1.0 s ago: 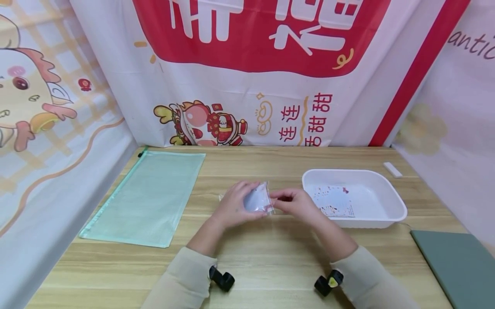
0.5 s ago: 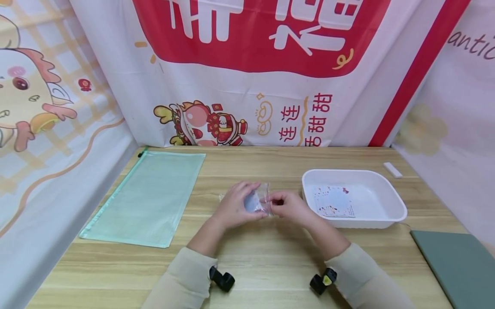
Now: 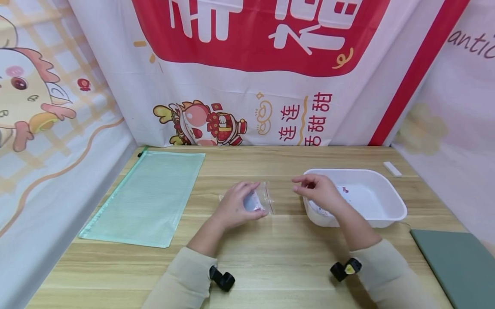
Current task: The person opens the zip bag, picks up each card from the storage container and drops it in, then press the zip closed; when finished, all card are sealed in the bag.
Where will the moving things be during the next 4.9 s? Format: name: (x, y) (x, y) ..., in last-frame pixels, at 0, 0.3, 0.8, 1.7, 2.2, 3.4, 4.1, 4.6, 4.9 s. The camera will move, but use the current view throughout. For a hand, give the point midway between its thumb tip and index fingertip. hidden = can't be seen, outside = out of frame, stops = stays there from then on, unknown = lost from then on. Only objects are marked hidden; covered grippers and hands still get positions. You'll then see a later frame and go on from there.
white patterned card: (340, 196) (340, 196) (332, 200) (338, 193) (338, 175) (282, 187) (269, 192) (264, 196) (260, 197)
right hand: (289, 185) (317, 177) (334, 187) (341, 184) (349, 170) (296, 181) (283, 187) (272, 194) (265, 198)

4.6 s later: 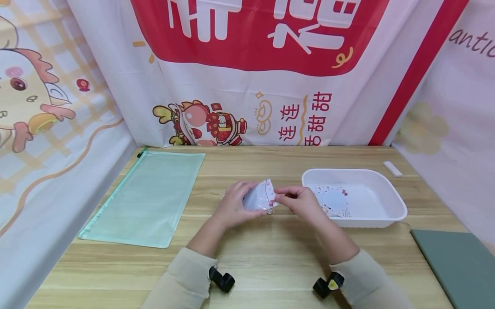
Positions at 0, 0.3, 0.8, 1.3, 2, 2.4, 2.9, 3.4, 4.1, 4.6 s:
white patterned card: (334, 201) (334, 201) (334, 201) (334, 201) (334, 201) (328, 200) (332, 192) (317, 171) (282, 190) (277, 193)
right hand: (271, 194) (264, 199) (263, 199) (309, 175) (333, 192) (332, 191) (337, 180) (332, 169) (299, 183) (293, 188)

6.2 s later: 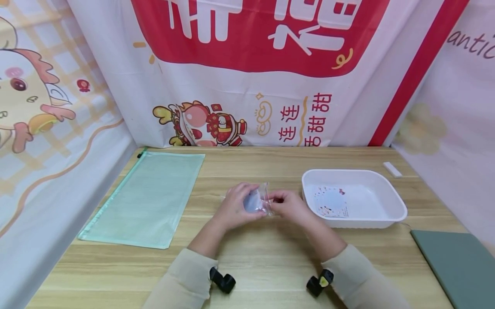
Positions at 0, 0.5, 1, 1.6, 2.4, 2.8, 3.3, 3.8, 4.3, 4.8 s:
white patterned card: (330, 202) (330, 202) (330, 202) (329, 202) (334, 191) (330, 176) (298, 189) (284, 191) (268, 195) (265, 197)
right hand: (261, 202) (282, 187) (323, 180) (330, 190) (334, 180) (340, 169) (311, 178) (296, 183) (279, 189) (274, 194)

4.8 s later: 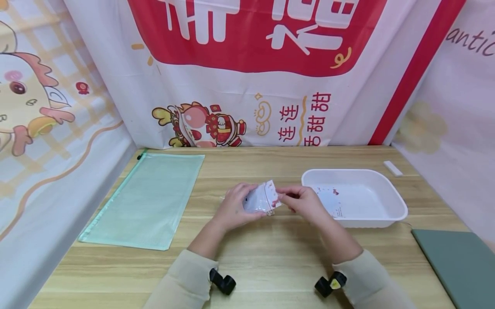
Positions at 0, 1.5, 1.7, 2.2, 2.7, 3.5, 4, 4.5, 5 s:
white patterned card: (329, 202) (329, 202) (329, 202) (326, 201) (326, 200) (331, 196) (333, 193) (332, 190) (330, 183)
right hand: (274, 194) (324, 179) (327, 188) (325, 194) (327, 193) (333, 186) (335, 179) (337, 175) (337, 170)

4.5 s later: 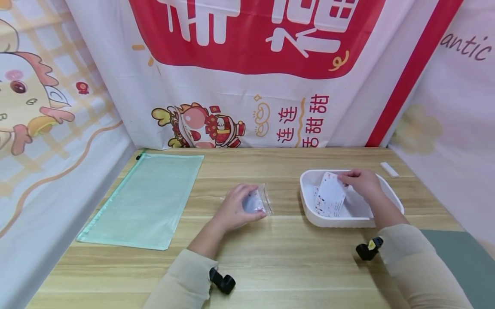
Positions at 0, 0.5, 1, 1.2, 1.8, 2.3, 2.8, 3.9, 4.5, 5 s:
white patterned card: (331, 190) (328, 183) (321, 168) (309, 178) (278, 190) (264, 195) (259, 199) hidden hidden hidden
right hand: (335, 176) (335, 170) (333, 159) (321, 165) (291, 180) (276, 191) (269, 195) (297, 182) (319, 201) (322, 195)

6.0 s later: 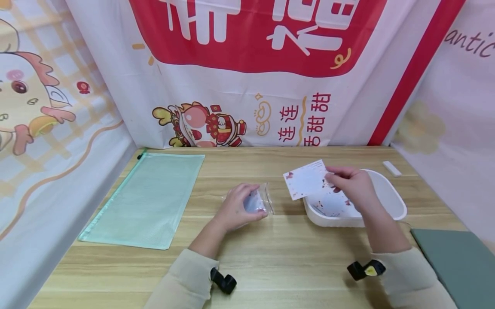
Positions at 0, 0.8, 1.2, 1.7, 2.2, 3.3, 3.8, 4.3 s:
white patterned card: (306, 179) (278, 191) (265, 196) (259, 200) (255, 202) hidden hidden hidden
right hand: (322, 171) (290, 182) (277, 191) (268, 197) (262, 201) (330, 190) (333, 197) (334, 181)

